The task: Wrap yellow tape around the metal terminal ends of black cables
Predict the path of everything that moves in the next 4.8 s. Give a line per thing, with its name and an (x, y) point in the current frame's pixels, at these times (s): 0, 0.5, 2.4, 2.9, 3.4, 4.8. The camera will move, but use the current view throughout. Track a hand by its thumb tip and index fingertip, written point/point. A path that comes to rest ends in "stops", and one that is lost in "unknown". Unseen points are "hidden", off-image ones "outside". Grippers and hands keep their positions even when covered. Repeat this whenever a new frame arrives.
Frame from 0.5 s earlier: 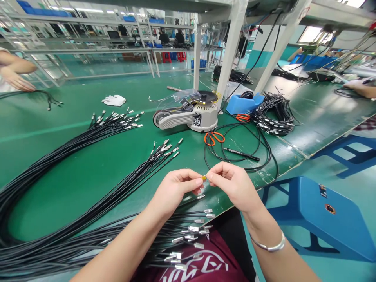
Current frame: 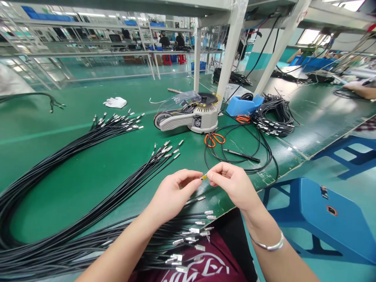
black cable with yellow-taped metal terminal: (203, 178) (201, 181) hidden hidden (68, 202) (151, 166)
thin white strip: (157, 102) (157, 102) (157, 102) (149, 103) (140, 187) (183, 175)
left hand: (203, 181)/(204, 179) (194, 173)/(192, 181) unknown

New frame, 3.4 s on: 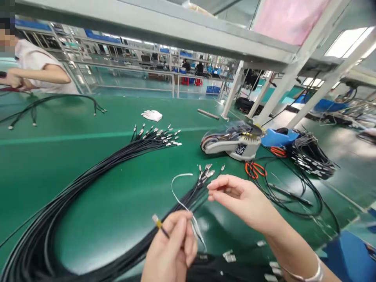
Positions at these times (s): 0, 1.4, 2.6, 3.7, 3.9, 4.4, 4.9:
black cable with yellow-taped metal terminal: (160, 225) (248, 198) (247, 204) (244, 202) (246, 201) (252, 186) (261, 194)
thin white strip: (187, 209) (230, 203) (244, 204) (248, 210) (242, 223) (248, 211) (246, 220)
left hand: (186, 219)/(190, 220) (273, 197)/(265, 202) (267, 208)/(262, 200) (269, 208)/(265, 210) (268, 205)/(265, 211) (258, 196)/(250, 184) (260, 202)/(258, 197)
right hand: (215, 194)/(210, 191) (270, 229)/(262, 220) (269, 212)/(267, 213) (273, 214)/(270, 217) (270, 216)/(261, 200) (273, 206)/(264, 204) (273, 208)/(272, 211)

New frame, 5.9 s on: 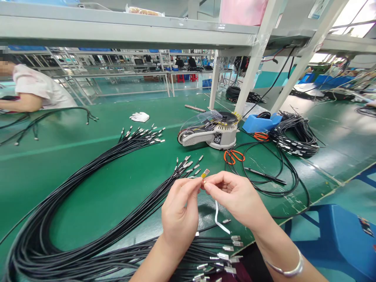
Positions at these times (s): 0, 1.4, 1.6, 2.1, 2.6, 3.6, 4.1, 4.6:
black cable with yellow-taped metal terminal: (203, 176) (203, 179) (203, 179) (206, 180) (210, 189) (210, 179) (205, 176) (231, 199)
thin white strip: (216, 205) (220, 206) (221, 206) (223, 208) (228, 210) (277, 149) (276, 146) (276, 146)
left hand: (197, 190)/(204, 182) (203, 184)/(202, 192) (204, 185)/(204, 193) (205, 186)/(207, 197) (208, 193)/(200, 217) (210, 185)/(210, 184) (207, 182)/(206, 183) (231, 201)/(234, 212)
right hand: (205, 186)/(205, 188) (207, 185)/(208, 189) (206, 185)/(208, 188) (209, 186)/(211, 190) (211, 193)/(211, 194) (288, 101)/(281, 106) (230, 151)/(225, 156) (238, 198)/(237, 199)

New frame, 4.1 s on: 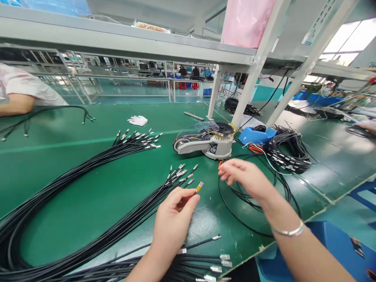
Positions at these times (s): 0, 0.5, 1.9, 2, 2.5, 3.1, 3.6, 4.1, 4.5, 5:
black cable with yellow-taped metal terminal: (198, 189) (222, 216) (237, 213) (238, 213) (239, 216) (242, 222) (238, 227) outside (227, 235) hidden
black cable with bare metal terminal: hidden hidden hidden hidden hidden hidden hidden (188, 250) (178, 236) (181, 241)
left hand: (199, 196)/(198, 196) (223, 219)/(225, 231) (232, 223)/(226, 233) (234, 223)/(228, 234) (239, 224)/(233, 235) (244, 226)/(239, 241) (241, 229)/(236, 244) (183, 251)/(184, 251) (181, 244)/(180, 240) (182, 245)/(182, 244)
right hand: (224, 165)/(220, 169) (230, 215)/(229, 216) (242, 210)/(248, 218) (242, 211)/(247, 218) (244, 214)/(250, 222) (247, 222)/(248, 228) (241, 225)/(244, 231) outside (235, 238)/(229, 240) (185, 240)/(183, 244)

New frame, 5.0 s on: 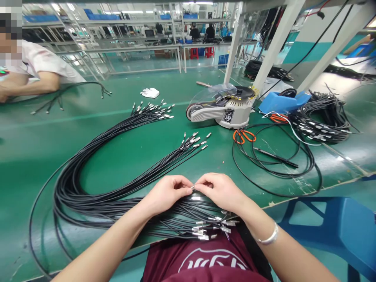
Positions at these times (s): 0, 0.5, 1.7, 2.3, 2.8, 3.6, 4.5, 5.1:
black cable with bare metal terminal: (193, 188) (189, 190) (214, 149) (206, 149) (204, 145) (207, 152) (209, 159) (209, 158)
black craft knife: (277, 158) (277, 158) (277, 158) (277, 158) (274, 156) (269, 151) (222, 167) (221, 168)
left hand: (194, 190)/(193, 191) (190, 185)/(192, 190) (211, 153)/(214, 152) (204, 152)/(205, 154) (203, 148)/(205, 148) (205, 154)/(207, 153) (202, 161)/(204, 166) (202, 162)/(204, 166)
right hand: (196, 187)/(194, 191) (209, 198)/(210, 206) (216, 147)/(217, 152) (249, 94)/(243, 100) (243, 108)/(239, 114) (265, 154)/(266, 152) (223, 168)/(218, 163) (220, 167)/(216, 162)

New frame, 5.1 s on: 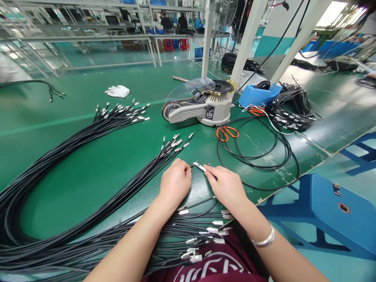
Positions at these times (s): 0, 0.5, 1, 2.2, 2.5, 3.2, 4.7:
black cable with bare metal terminal: (194, 164) (194, 164) (195, 164) (198, 164) (196, 160) (195, 153) (196, 161)
black craft knife: (209, 173) (208, 173) (209, 173) (217, 158) (207, 156) (227, 153) (238, 149)
left hand: (187, 169)/(190, 173) (188, 169)/(190, 174) (188, 169)/(190, 173) (194, 168)/(196, 171) (191, 165)/(194, 169) (189, 164)/(194, 159) (200, 163)/(199, 156)
right hand: (208, 172)/(203, 167) (207, 173)/(202, 167) (207, 174)/(202, 168) (200, 162)/(202, 168) (198, 160)/(196, 168) (211, 149)/(208, 162) (201, 155)/(199, 159)

